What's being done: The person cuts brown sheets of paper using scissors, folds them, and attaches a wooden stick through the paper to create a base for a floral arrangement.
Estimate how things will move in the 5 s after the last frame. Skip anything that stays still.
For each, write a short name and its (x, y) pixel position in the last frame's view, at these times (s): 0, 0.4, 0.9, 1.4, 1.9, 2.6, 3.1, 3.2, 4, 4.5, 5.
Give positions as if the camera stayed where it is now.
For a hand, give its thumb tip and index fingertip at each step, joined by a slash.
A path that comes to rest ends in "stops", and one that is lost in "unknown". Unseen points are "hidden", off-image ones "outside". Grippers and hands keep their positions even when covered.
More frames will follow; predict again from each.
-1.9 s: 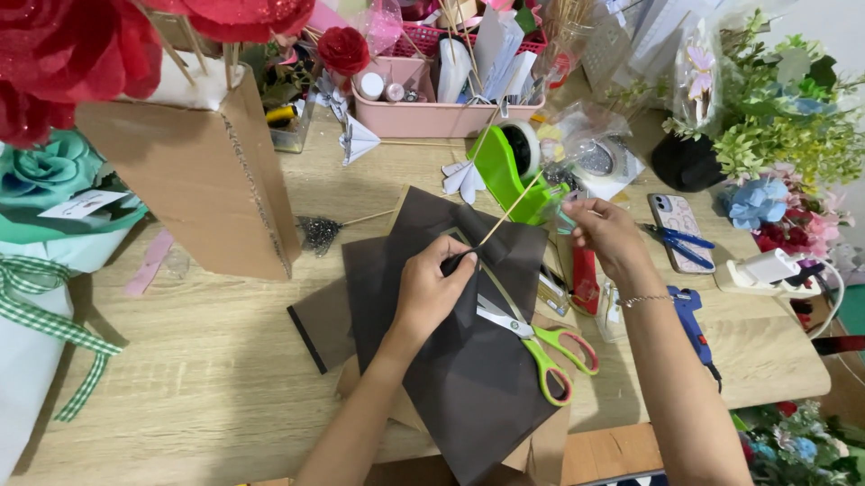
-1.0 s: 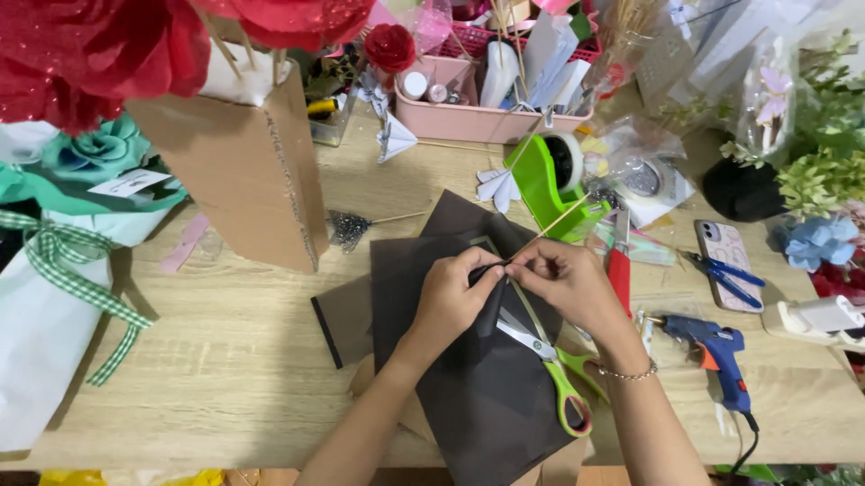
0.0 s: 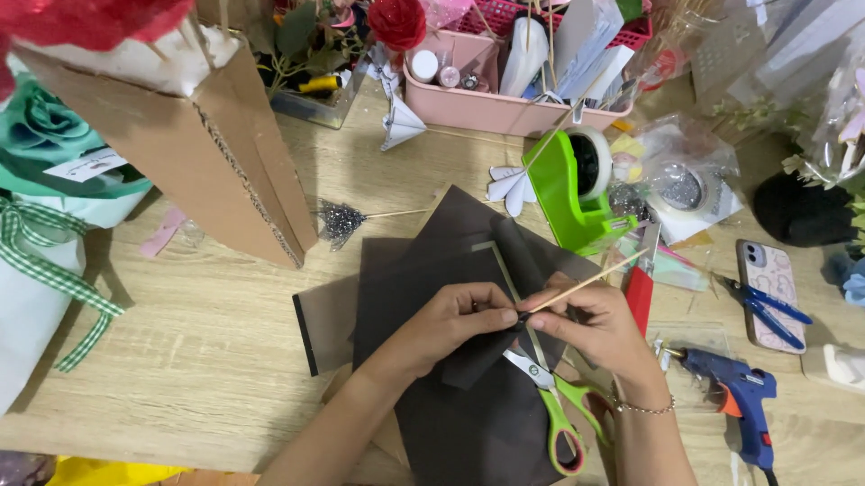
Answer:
dark pleated paper fan: (480, 354) (490, 338) (499, 318) (500, 363) (497, 331) (492, 373) (485, 343) (489, 337) (500, 321) (503, 341) (506, 365)
thin wooden stick: (585, 282) (591, 281) (578, 283) (594, 284) (563, 261) (598, 288) (595, 273) (595, 269) (571, 274) (583, 295) (594, 285)
left hand: (522, 316)/(525, 325) (516, 312)/(521, 300) (509, 304)/(507, 301) (526, 324)/(529, 343) (526, 319)/(518, 312) (526, 334)/(530, 351) (473, 272)/(480, 252) (478, 281)/(482, 258) (527, 315)/(506, 305) (514, 308)/(513, 308) (524, 325)/(536, 326)
right hand: (527, 321)/(520, 305) (528, 312)/(523, 305) (516, 303)/(516, 303) (531, 318)/(527, 312) (517, 310)/(524, 308) (539, 335)/(531, 318) (539, 311)/(535, 304) (536, 309)/(533, 301) (512, 307)/(521, 314) (523, 318)/(521, 307) (539, 324)/(532, 317)

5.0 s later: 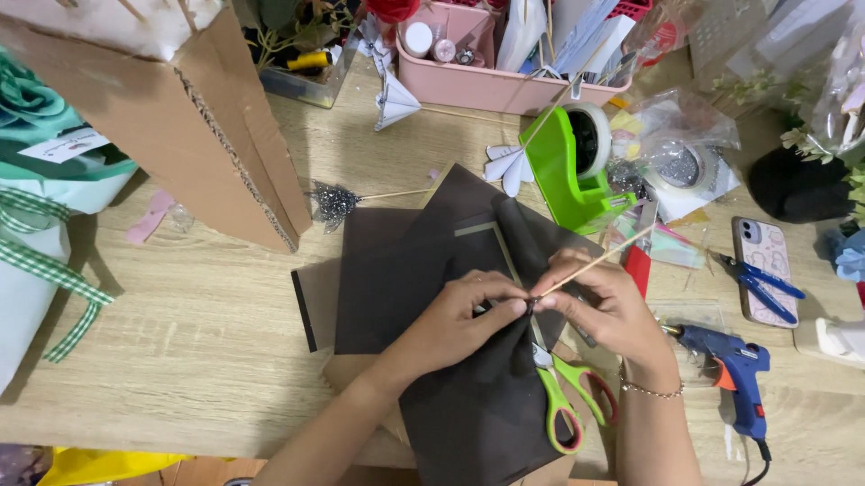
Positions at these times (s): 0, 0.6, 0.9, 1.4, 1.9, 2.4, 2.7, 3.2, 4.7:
dark pleated paper fan: (506, 344) (496, 298) (490, 310) (481, 329) (499, 311) hidden hidden hidden hidden
thin wooden stick: (593, 262) (567, 246) (567, 263) (572, 272) (582, 278) (585, 277) (570, 273) (564, 274) (571, 267)
left hand: (523, 304)/(535, 305) (521, 296)/(510, 285) (512, 287)/(505, 292) (519, 313)/(516, 319) (528, 300)/(503, 297) (506, 287)/(501, 299) (512, 285)/(496, 287) (506, 278)/(490, 299) (508, 281)/(500, 296)
right hand: (539, 302)/(531, 296) (514, 288)/(517, 287) (520, 295)/(510, 283) (525, 309)/(521, 304) (520, 297)/(516, 294) (523, 291)/(514, 290) (512, 295)/(508, 287) (520, 290)/(507, 286) (520, 290)/(515, 281)

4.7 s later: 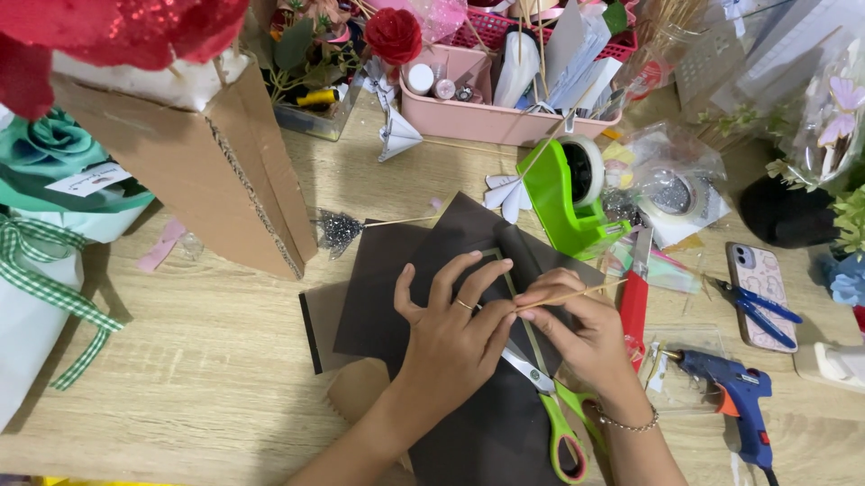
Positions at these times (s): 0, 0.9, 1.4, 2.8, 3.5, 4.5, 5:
dark pleated paper fan: hidden (522, 325) (535, 329) (366, 117) (344, 144) stops
thin wooden stick: (570, 294) (623, 284) (640, 282) (424, 207) (379, 205) stops
dark brown paper sheet: (387, 289) (387, 289) (387, 289) (387, 289) (390, 286) (526, 274) (517, 278)
left hand: (510, 307)/(503, 321) (493, 301)/(511, 285) (489, 304)/(498, 285) (292, 311)/(262, 266) (298, 303)/(288, 264) (485, 287)/(488, 277) (489, 299)/(500, 287)
right hand: (523, 316)/(517, 306) (561, 290)/(579, 321) (625, 274)/(604, 318) (438, 207)/(377, 162) (442, 278)/(455, 242) (540, 292)/(548, 256) (530, 301)/(526, 243)

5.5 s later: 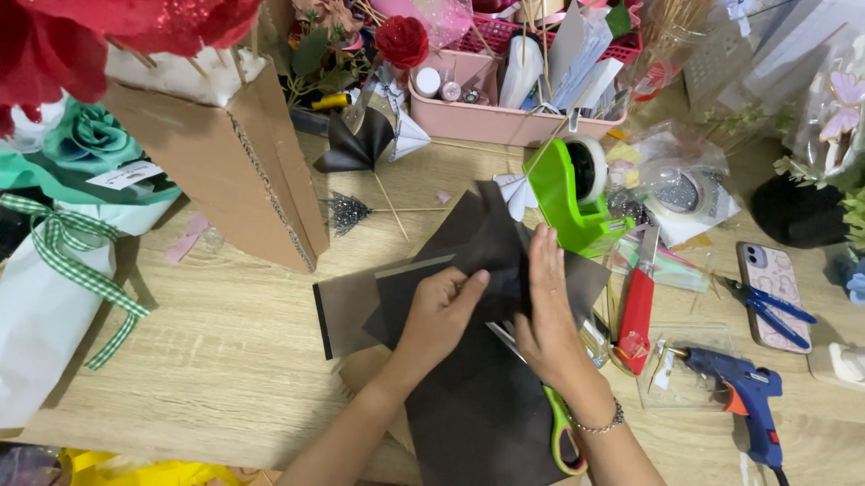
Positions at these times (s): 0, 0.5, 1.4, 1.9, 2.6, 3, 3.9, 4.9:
dark brown paper sheet: (496, 257) (483, 244) (505, 312) (503, 313) (500, 318) (495, 300) (506, 287) (446, 325)
left hand: (477, 274)/(479, 300) (435, 250)/(447, 261) (494, 286)/(508, 275) (487, 272)/(504, 268) (483, 282)/(473, 301) (488, 277)/(478, 297) (512, 298)/(517, 257) (483, 280)/(494, 296)
right hand: (527, 309)/(534, 237) (526, 311)/(541, 253) (540, 304)/(532, 295) (531, 295)/(523, 294) (541, 295)/(532, 290) (533, 306)/(531, 292) (507, 292)/(508, 296) (625, 115)/(608, 109)

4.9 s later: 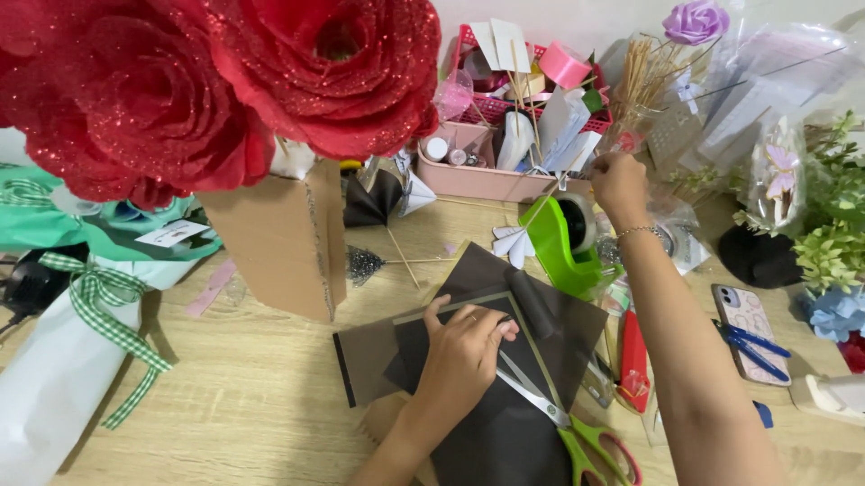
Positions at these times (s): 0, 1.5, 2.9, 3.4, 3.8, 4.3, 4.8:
dark brown paper sheet: (480, 364) (505, 396) (489, 408) (495, 414) (500, 411) (508, 411) (502, 388)
thin wooden stick: hidden (592, 332) (512, 353) (523, 348) (516, 356) (518, 358) (527, 354)
left hand: (500, 323)/(510, 338) (518, 347)/(522, 349) (507, 370)/(501, 361) (500, 375)/(500, 354) (508, 370)/(505, 357) (511, 366)/(510, 361) (510, 363)/(508, 360)
right hand: (603, 176)/(588, 171) (635, 301)/(631, 295) (522, 350)/(519, 357) (521, 351)/(520, 359) (523, 355)/(523, 362) (520, 355)/(519, 358) (522, 356)/(526, 357)

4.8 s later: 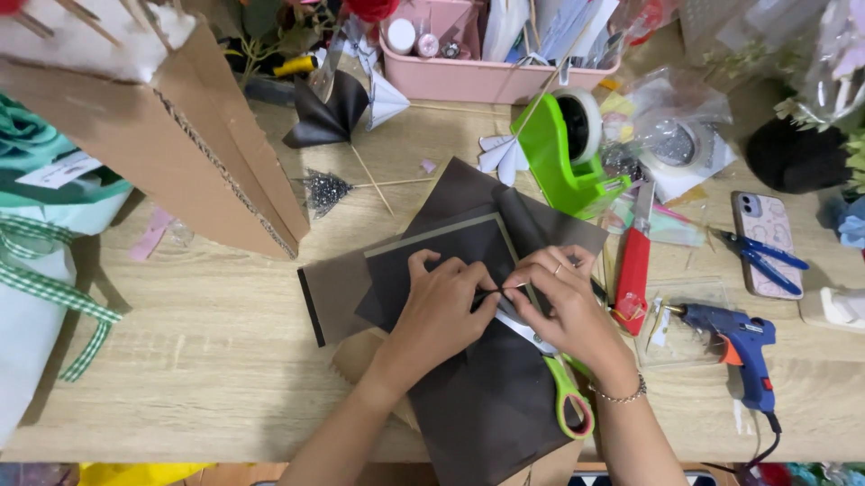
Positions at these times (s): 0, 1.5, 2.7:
dark brown paper sheet: (484, 324) (462, 304) (470, 299)
thin wooden stick: (511, 288) (531, 226) (528, 221)
piece of clear tape: hidden (627, 167) (510, 268)
left hand: (492, 298)/(491, 294) (483, 267)/(479, 268) (490, 268)/(486, 262)
right hand: (505, 291)/(509, 291) (626, 191)/(635, 162) (522, 280)/(520, 271)

